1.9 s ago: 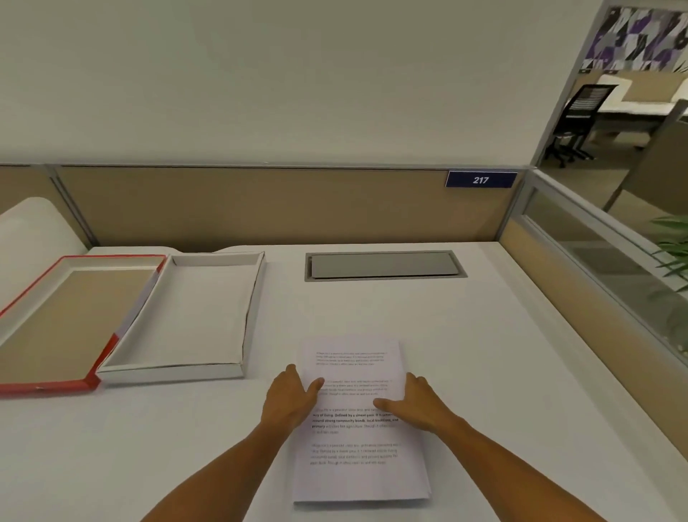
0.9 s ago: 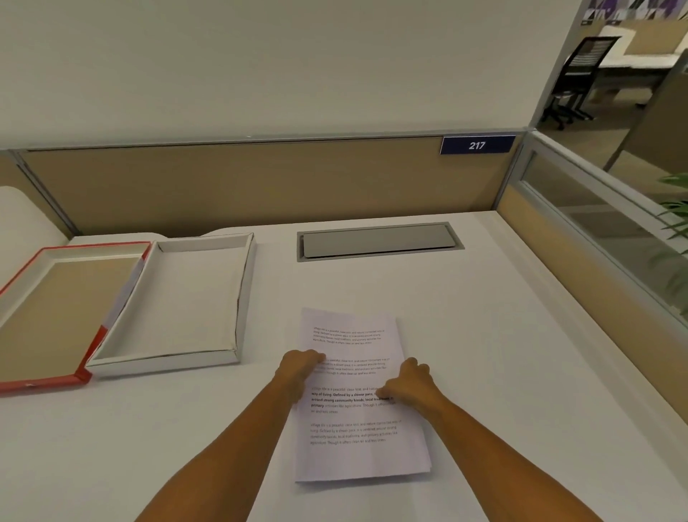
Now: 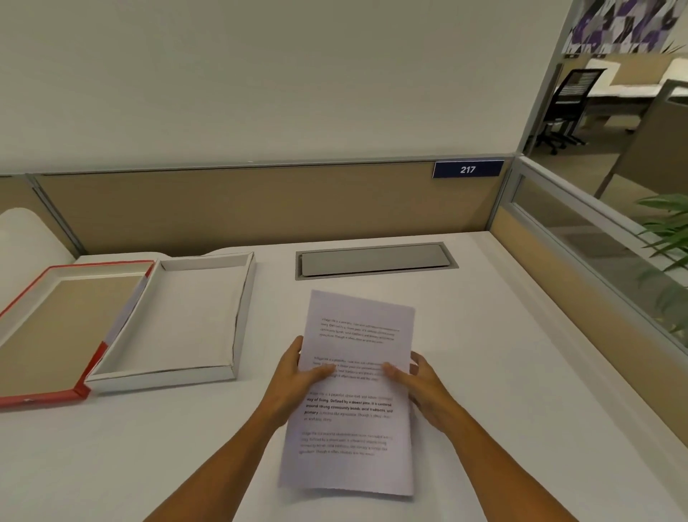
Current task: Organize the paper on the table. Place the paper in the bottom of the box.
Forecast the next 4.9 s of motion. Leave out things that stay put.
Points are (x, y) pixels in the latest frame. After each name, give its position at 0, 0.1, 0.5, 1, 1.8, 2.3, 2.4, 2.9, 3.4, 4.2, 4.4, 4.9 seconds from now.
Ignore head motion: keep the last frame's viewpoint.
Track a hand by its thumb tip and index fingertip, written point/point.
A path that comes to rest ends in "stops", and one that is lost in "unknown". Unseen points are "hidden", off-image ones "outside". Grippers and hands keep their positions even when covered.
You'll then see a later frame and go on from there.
stack of printed paper: (354, 387) (355, 380) (351, 343) (345, 352) (347, 348) (348, 349) (348, 350) (350, 354) (341, 368) (247, 360) (206, 342) (162, 300)
left hand: (336, 365)/(323, 342) (333, 359)/(320, 332) (322, 342)/(302, 312) (317, 344)/(297, 319) (320, 350)/(307, 332) (320, 351)/(305, 334) (318, 355)/(305, 335) (318, 374)/(306, 354) (318, 373)/(300, 356) (213, 353)/(215, 350) (175, 333)/(175, 335) (141, 298)/(139, 297)
right hand: (379, 366)/(397, 355) (383, 360)/(385, 347) (378, 335)/(376, 328) (376, 349)/(376, 328) (370, 347)/(372, 328) (371, 354)/(375, 333) (372, 356)/(378, 331) (367, 371)/(373, 350) (364, 362)/(367, 363) (289, 340)/(282, 339) (251, 324)/(245, 322) (205, 293)/(200, 295)

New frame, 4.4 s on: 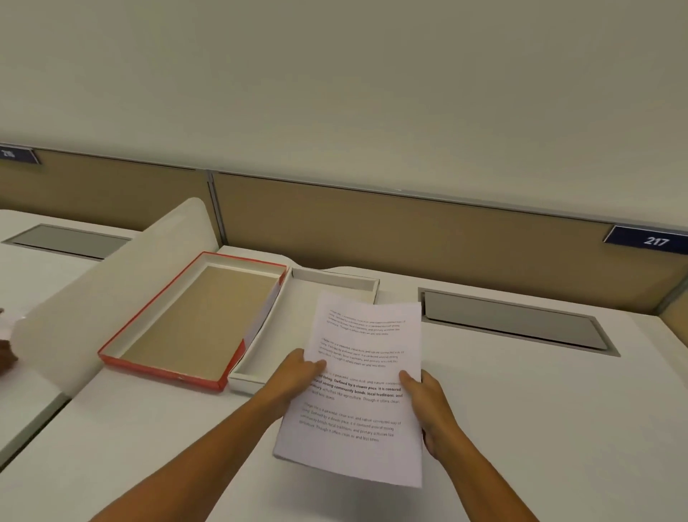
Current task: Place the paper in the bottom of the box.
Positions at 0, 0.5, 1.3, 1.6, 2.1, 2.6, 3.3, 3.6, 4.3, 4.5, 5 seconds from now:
stack of printed paper: (358, 383) (313, 321) stops
left hand: (324, 361)/(319, 360) (290, 311)/(285, 308) (290, 311)/(287, 310) (290, 312)/(290, 315) (294, 316)/(291, 318) (303, 317)/(281, 307) (303, 329)/(293, 305) (291, 370)/(299, 322) (286, 374)/(297, 332) (287, 373)/(298, 331) (284, 377)/(299, 326)
right hand: (399, 373)/(391, 369) (351, 323)/(342, 322) (345, 323)/(340, 325) (345, 321)/(340, 323) (342, 330)/(341, 329) (331, 331)/(368, 320) (329, 322)/(353, 302) (326, 312)/(337, 297) (321, 287)/(336, 288) (320, 290)/(336, 287) (323, 289)/(334, 282)

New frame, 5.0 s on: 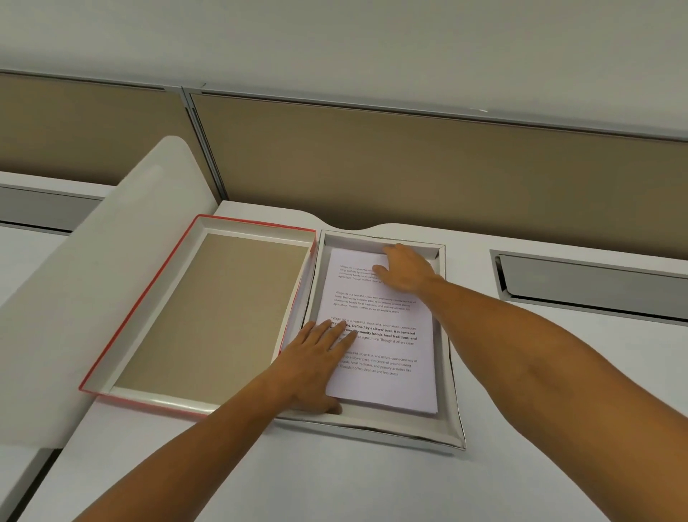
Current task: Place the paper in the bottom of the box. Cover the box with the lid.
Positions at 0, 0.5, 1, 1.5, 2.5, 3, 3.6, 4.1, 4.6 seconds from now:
red box lid: (215, 312) (215, 312) (215, 316) (199, 316) (337, 307) (366, 313) (376, 326) stops
left hand: (344, 402)/(354, 328) (294, 342)/(265, 304) (189, 396)/(128, 413) (177, 376)/(117, 369) (269, 374)/(256, 362) (298, 340)/(288, 344) (310, 353)/(291, 334) (351, 325)/(322, 289) (366, 322)/(339, 283)
right hand: (375, 266)/(385, 253) (351, 291)/(357, 266) (304, 317)/(310, 290) (273, 326)/(278, 309) (381, 296)/(394, 288) (440, 339)/(442, 318) (455, 370)/(461, 343) (412, 336)/(439, 304) (394, 325)/(425, 293)

